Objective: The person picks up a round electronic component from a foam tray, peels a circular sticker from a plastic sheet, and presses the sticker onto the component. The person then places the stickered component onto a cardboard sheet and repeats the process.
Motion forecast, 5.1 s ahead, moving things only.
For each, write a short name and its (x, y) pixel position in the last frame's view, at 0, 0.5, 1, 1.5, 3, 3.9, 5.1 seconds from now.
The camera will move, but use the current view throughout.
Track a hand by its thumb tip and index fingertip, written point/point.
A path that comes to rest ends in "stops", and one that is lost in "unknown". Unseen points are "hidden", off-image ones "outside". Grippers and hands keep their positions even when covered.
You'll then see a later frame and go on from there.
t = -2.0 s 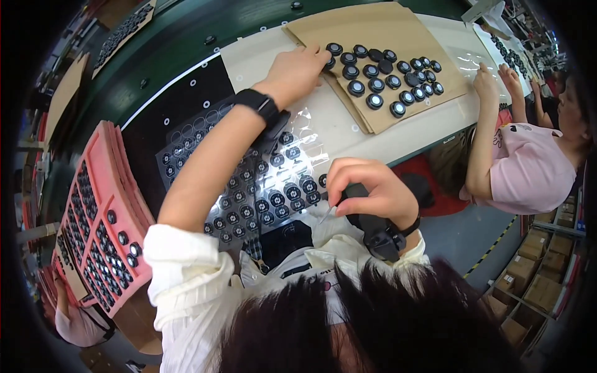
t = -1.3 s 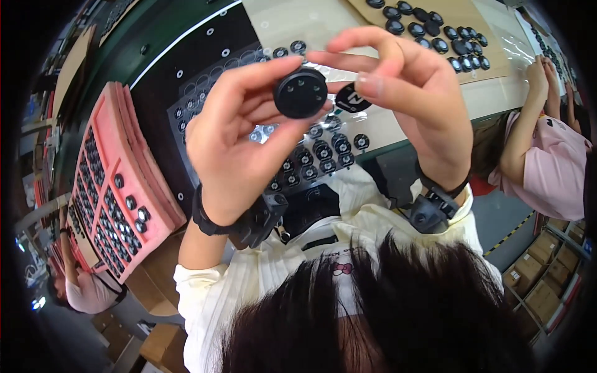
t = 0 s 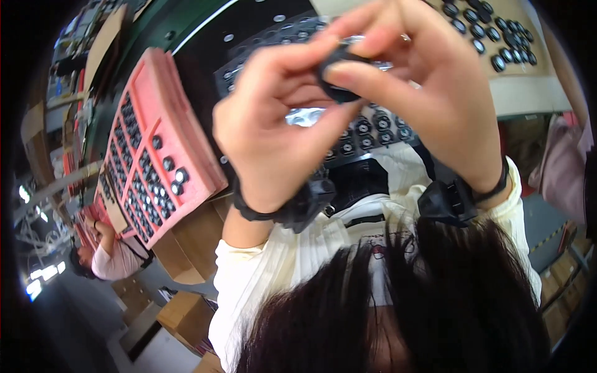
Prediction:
round black component: (343, 76) (228, 108) (158, 143) stops
clear plastic cover film: (276, 80) (276, 80) (276, 80) (276, 80) (322, 112) (325, 113) (311, 88)
left hand: (347, 104)/(320, 44) (177, 144)/(170, 124) (293, 197)/(276, 152) (300, 191)/(283, 158) (273, 158)/(275, 151) (277, 148)/(265, 162) (356, 158)/(336, 119)
right hand: (352, 73)/(361, 71) (431, 108)/(434, 55) (451, 110)/(441, 77) (444, 83)/(426, 74) (407, 99)/(398, 96) (390, 96)/(402, 93) (372, 125)/(361, 90)

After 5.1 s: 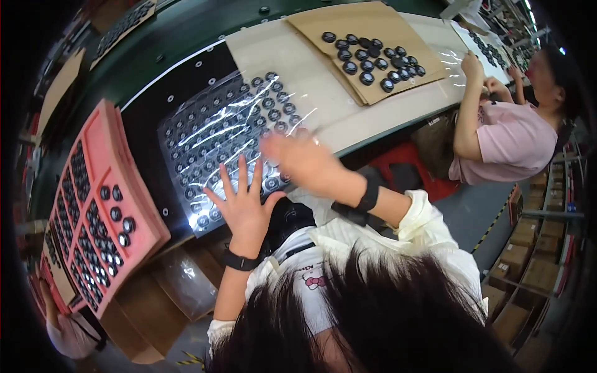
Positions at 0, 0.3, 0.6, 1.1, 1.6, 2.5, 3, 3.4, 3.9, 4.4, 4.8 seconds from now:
round black component: (328, 36) (328, 36) (328, 36) (328, 36) (328, 36) (328, 36) (328, 36) (313, 32) (318, 73) (311, 78) (305, 65)
round black logo sticker: hidden hidden hidden hidden hidden hidden (346, 121) (377, 97) (312, 90) (309, 86) (303, 70)
round black logo sticker: hidden hidden hidden hidden hidden (261, 95) (368, 69) (416, 53) hidden hidden hidden
left hand: (278, 197)/(255, 164) (249, 214)/(222, 183) (231, 220)/(203, 190) (220, 163)/(210, 141) (255, 125)/(254, 85) (254, 131)/(254, 84) (310, 47)/(319, 32) (318, 31)/(320, 31) (321, 95)/(315, 51) (322, 97)/(314, 49) (305, 93)/(289, 48)
right hand: (286, 164)/(272, 134) (306, 168)/(293, 140) (318, 155)/(309, 128) (302, 109)/(298, 91) (278, 137)/(277, 130) (291, 131)/(269, 103) (353, 133)/(370, 71) (378, 100)/(407, 62) (359, 86)/(372, 44) (350, 91)/(361, 41) (326, 74)/(338, 15)

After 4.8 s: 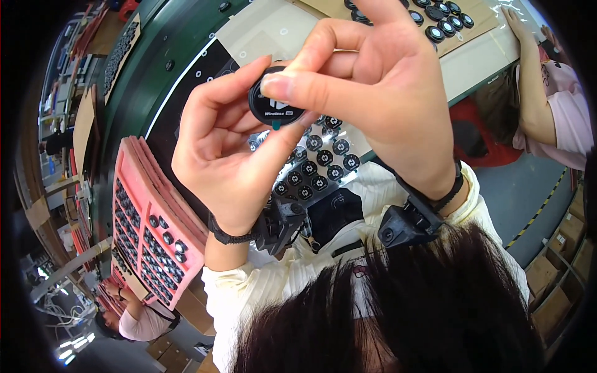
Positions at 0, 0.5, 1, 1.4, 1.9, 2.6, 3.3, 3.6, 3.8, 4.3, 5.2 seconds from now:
round black component: (276, 97) (332, 69) (311, 90) (288, 114) (270, 141) (257, 150) hidden hidden hidden hidden (249, 157)
round black component: (369, 29) (369, 29) (375, 28) (335, 83) (323, 115) (305, 118) hidden hidden hidden hidden (268, 144)
round black component: (399, 41) (399, 41) (399, 41) (399, 41) (399, 41) (399, 41) (399, 41) (399, 41) (399, 41) (397, 37) (309, 117)
round black logo sticker: (278, 101) (333, 69) hidden hidden hidden hidden hidden hidden hidden hidden hidden
round black logo sticker: hidden (435, 44) (429, 101) (378, 95) (330, 118) (303, 121) hidden hidden hidden hidden hidden
round black logo sticker: hidden hidden hidden hidden hidden hidden hidden hidden (386, 169) (417, 146) (314, 120)
left hand: (300, 121)/(255, 65) (352, 80)/(344, 64) (385, 35)/(386, 23) (346, 108)/(346, 60) (335, 138)/(323, 72) (314, 142)/(297, 80) (310, 101)/(286, 99) (310, 98)/(293, 96) (349, 71)/(344, 62) (403, 50)/(404, 37) (319, 147)/(289, 95)
right hand: (304, 113)/outside (412, 95)/(426, 69) (438, 108)/(446, 108) (391, 81)/(408, 92) (332, 97)/(363, 104) (304, 120)/(306, 102) (332, 121)/(334, 115) (359, 170)/(363, 162) (395, 179)/(400, 165) (422, 149)/(436, 140) (320, 100)/(365, 101)

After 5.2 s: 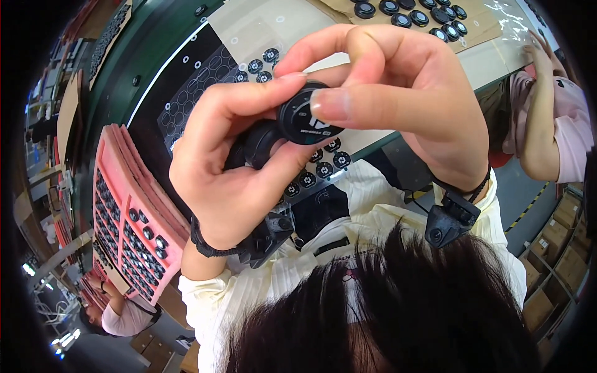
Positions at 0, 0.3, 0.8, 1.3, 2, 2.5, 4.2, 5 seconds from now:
round black component: (237, 154) (229, 154) (214, 151) hidden hidden hidden hidden hidden
round black component: (262, 143) (252, 145) (232, 140) hidden hidden hidden hidden hidden
round black component: (308, 114) (296, 111) (269, 100) (191, 171) hidden hidden hidden hidden
round black logo sticker: (317, 118) (299, 117) (271, 105) hidden hidden hidden hidden hidden
left hand: (314, 146)/(288, 87) (303, 147)/(269, 87) (285, 125)/(242, 80) (192, 184)/(179, 159) (142, 208)/(138, 197) (126, 225)/(128, 221) (256, 278)/(260, 280) (252, 255)/(253, 256)
right hand: (326, 96)/(377, 102) (303, 102)/(353, 105) (275, 91)/(315, 92) (308, 135)/(301, 48) (354, 114)/(352, 70) (336, 70)/(326, 37) (284, 198)/(259, 195) (339, 160)/(335, 148)

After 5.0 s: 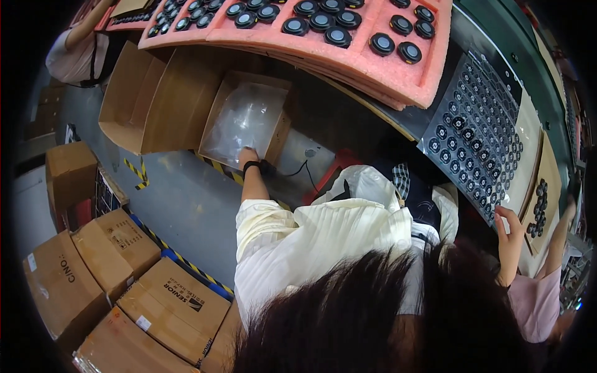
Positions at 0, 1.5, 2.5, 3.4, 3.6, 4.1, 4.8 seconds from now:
left hand: (247, 146)/(245, 146) (316, 52)/(319, 27) (383, 7)/(386, 4) (351, 25)/(363, 15) (340, 23)/(349, 8) (471, 87)/(480, 75) (450, 99)/(466, 84)
right hand: (500, 217)/(501, 210) (492, 197)/(493, 187) (496, 197)/(498, 187) (500, 194)/(503, 185) (493, 168)/(498, 160) (464, 136)/(469, 135) (476, 150)/(495, 121)

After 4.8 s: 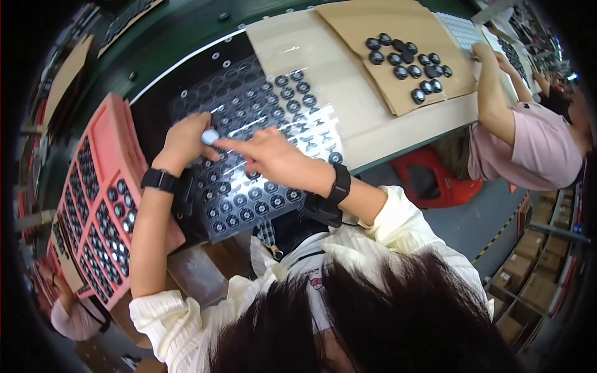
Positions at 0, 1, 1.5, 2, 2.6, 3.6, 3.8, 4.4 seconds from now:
round black component: (376, 57) (386, 68) (387, 90) (390, 81) (340, 80) (348, 59) (349, 57) (333, 104)
round black component: (373, 44) (373, 44) (373, 44) (373, 44) (373, 44) (372, 43) (372, 51) (376, 98)
round black logo sticker: hidden (431, 112) (401, 92) (402, 84) hidden hidden hidden hidden
round black logo sticker: (210, 137) (482, 69) hidden hidden (407, 10) (414, 138) (416, 134) (395, 99)
left hand: (212, 157)/(207, 126) (390, 79)/(385, 63) (385, 117)/(381, 70) (379, 112)/(373, 64) (320, 89)/(317, 55) (377, 48)/(378, 41) (377, 49)/(376, 46) (366, 120)/(369, 73)
right hand: (252, 169)/(219, 147) (437, 117)/(472, 79) (403, 70)/(425, 21) (387, 73)/(402, 14) (365, 91)/(408, 34) (420, 145)/(428, 142) (421, 140)/(429, 136) (400, 107)/(405, 89)

